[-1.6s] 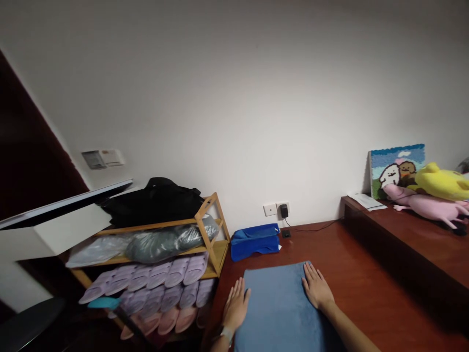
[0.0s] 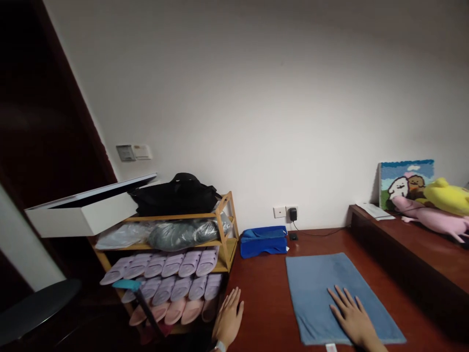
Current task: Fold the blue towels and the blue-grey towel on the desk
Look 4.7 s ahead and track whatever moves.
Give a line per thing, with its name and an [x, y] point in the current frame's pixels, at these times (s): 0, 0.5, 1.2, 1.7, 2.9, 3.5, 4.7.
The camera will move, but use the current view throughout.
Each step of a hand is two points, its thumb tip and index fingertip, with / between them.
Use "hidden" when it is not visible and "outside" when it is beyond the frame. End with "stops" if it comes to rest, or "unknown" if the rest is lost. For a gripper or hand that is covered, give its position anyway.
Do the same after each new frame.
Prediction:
blue-grey towel: [335, 292] [343, 280] [339, 248] [336, 246] [341, 247] stops
bright blue towel: [263, 247] [263, 247] [263, 247] [263, 247] [270, 295] [271, 307] [271, 311]
left hand: [241, 301]/[242, 287] [242, 300]/[241, 287] [241, 300]/[241, 287] [241, 302]/[242, 288] [235, 297]/[237, 298] [316, 335]/[320, 330] [306, 332]/[302, 321]
right hand: [331, 304]/[327, 288] [337, 323]/[333, 302] [332, 270]/[331, 260] [333, 264]/[330, 257] outside/[286, 333] outside [312, 340]/[307, 345]

